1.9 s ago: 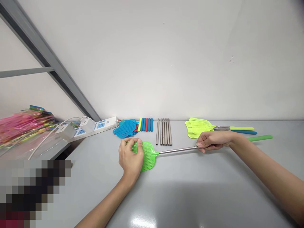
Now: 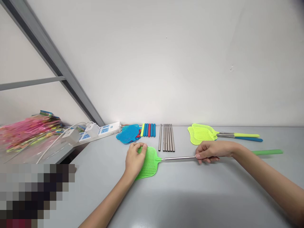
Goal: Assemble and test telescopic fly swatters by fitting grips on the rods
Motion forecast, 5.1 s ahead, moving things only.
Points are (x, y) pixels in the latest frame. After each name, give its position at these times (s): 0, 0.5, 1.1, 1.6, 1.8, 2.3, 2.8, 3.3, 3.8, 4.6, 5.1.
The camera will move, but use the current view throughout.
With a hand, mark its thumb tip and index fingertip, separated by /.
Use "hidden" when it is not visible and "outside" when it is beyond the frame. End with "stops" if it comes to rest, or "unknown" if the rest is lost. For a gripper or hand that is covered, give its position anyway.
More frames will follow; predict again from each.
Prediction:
green telescopic fly swatter: (183, 158) (181, 156) (180, 159) (181, 158) (180, 160) (181, 160) (181, 163) (183, 165) (186, 167) (181, 153) (181, 156)
left hand: (146, 144)/(147, 147) (154, 149)/(150, 147) (162, 161)/(160, 167) (163, 161)/(162, 168) (163, 162)/(162, 168) (165, 164)/(161, 169) (165, 166)/(161, 172) (166, 167)/(164, 174) (167, 169)/(166, 177) (158, 157)/(153, 164) (157, 162)/(152, 169)
right hand: (197, 158)/(203, 165) (195, 156)/(200, 163) (195, 157)/(200, 164) (195, 157)/(200, 164) (195, 158)/(201, 165) (195, 157)/(202, 165) (195, 159)/(206, 168) (197, 162)/(208, 169) (201, 165)/(207, 176) (211, 152)/(211, 155) (227, 146)/(227, 150)

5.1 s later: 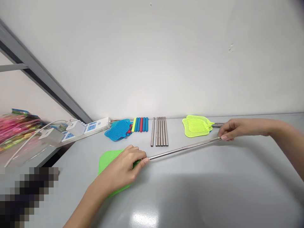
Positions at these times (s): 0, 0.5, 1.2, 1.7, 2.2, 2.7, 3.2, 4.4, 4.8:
green telescopic fly swatter: (174, 151) (176, 152) (181, 159) (183, 158) (179, 157) (174, 157) (174, 157) (175, 158) (178, 162)
left hand: (147, 161)/(142, 169) (151, 162)/(146, 171) (158, 168)/(152, 178) (159, 167)/(153, 177) (157, 164)/(152, 174) (155, 158)/(148, 170) (155, 154)/(147, 168) (159, 163)/(150, 171) (161, 166)/(153, 174)
right hand: (223, 138)/(222, 142) (218, 142)/(224, 145) (226, 144)/(237, 151) (223, 144)/(236, 150) (211, 146)/(224, 151) (203, 154)/(213, 160) (204, 153)/(207, 160) (196, 156)/(206, 165) (200, 158)/(210, 165)

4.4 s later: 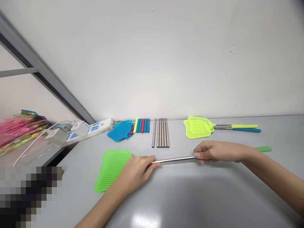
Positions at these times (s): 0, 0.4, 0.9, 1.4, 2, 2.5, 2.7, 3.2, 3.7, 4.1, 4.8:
green telescopic fly swatter: (176, 159) (179, 163) (180, 165) (176, 169) (178, 178) (179, 182) (178, 180) (177, 179) (175, 175) (172, 164) (171, 162)
left hand: (159, 164)/(151, 172) (162, 167)/(154, 175) (164, 170)/(156, 176) (166, 169)/(158, 177) (170, 180)/(165, 185) (173, 185)/(168, 192) (173, 182)/(167, 190) (172, 180)/(167, 189) (171, 176)/(168, 180) (174, 184)/(178, 188) (155, 154)/(165, 168)
right hand: (196, 158)/(207, 167) (200, 159)/(211, 167) (196, 163)/(204, 171) (186, 172)/(188, 178) (186, 179)/(192, 189) (185, 183)/(191, 195) (184, 181)/(189, 194) (180, 179)/(187, 193) (179, 175)/(184, 188) (179, 167)/(182, 177) (179, 165)/(183, 178)

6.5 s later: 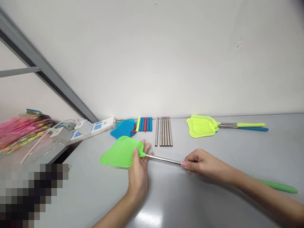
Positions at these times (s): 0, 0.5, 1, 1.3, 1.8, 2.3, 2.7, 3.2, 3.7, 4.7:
green telescopic fly swatter: (174, 161) (173, 172) (178, 180) (179, 181) (180, 182) (181, 183) (182, 183) (181, 180) (178, 169) (174, 158)
left hand: (138, 148)/(142, 142) (134, 155)/(139, 143) (132, 164)/(137, 147) (133, 167)/(136, 150) (137, 166)/(138, 151) (141, 168)/(143, 153) (143, 167)/(145, 152) (146, 163)/(147, 150) (155, 152)/(163, 148) (144, 148)/(147, 143)
right hand: (182, 167)/(193, 177) (183, 174)/(201, 185) (189, 182)/(208, 191) (189, 183)/(206, 191) (187, 183)/(203, 192) (186, 183)/(203, 192) (185, 182)/(203, 191) (183, 178)/(198, 189) (180, 165)/(187, 183) (190, 165)/(196, 169)

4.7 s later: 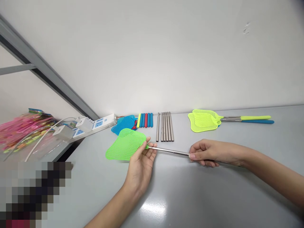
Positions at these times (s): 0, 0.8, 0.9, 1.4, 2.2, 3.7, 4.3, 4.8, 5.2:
green telescopic fly swatter: (175, 152) (176, 153) (176, 153) (176, 154) (177, 152) (178, 161) (178, 164) (180, 167) (181, 168)
left hand: (145, 143)/(148, 138) (151, 146)/(150, 142) (152, 146)/(150, 142) (152, 145)/(151, 144) (151, 145)/(148, 140) (143, 149)/(142, 142) (144, 151)/(142, 141) (146, 154)/(145, 144) (148, 156)/(146, 145)
right hand: (192, 159)/(198, 163) (191, 164)/(197, 164) (191, 164)/(197, 164) (191, 165)/(197, 165) (194, 164)/(202, 166) (190, 165)/(200, 174) (189, 168)/(199, 176) (191, 172)/(200, 178) (191, 172)/(199, 178)

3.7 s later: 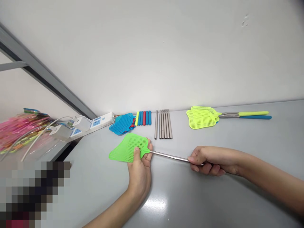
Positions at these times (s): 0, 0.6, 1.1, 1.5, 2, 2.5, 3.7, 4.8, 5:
green telescopic fly swatter: (176, 158) (176, 161) (178, 163) (179, 165) (179, 166) (183, 169) (184, 171) (179, 142) (186, 137)
left hand: (141, 147)/(139, 140) (142, 149)/(140, 139) (144, 151)/(143, 142) (145, 153)/(144, 143) (148, 156)/(147, 146) (150, 158)/(148, 148) (153, 162)/(153, 148) (138, 140)/(137, 131) (140, 139)/(140, 129)
right hand: (188, 161)/(198, 170) (187, 164)/(197, 172) (189, 168)/(198, 174) (189, 169)/(197, 174) (191, 171)/(196, 175) (194, 174)/(195, 178) (190, 175)/(194, 180) (199, 147)/(204, 153) (208, 141)/(218, 145)

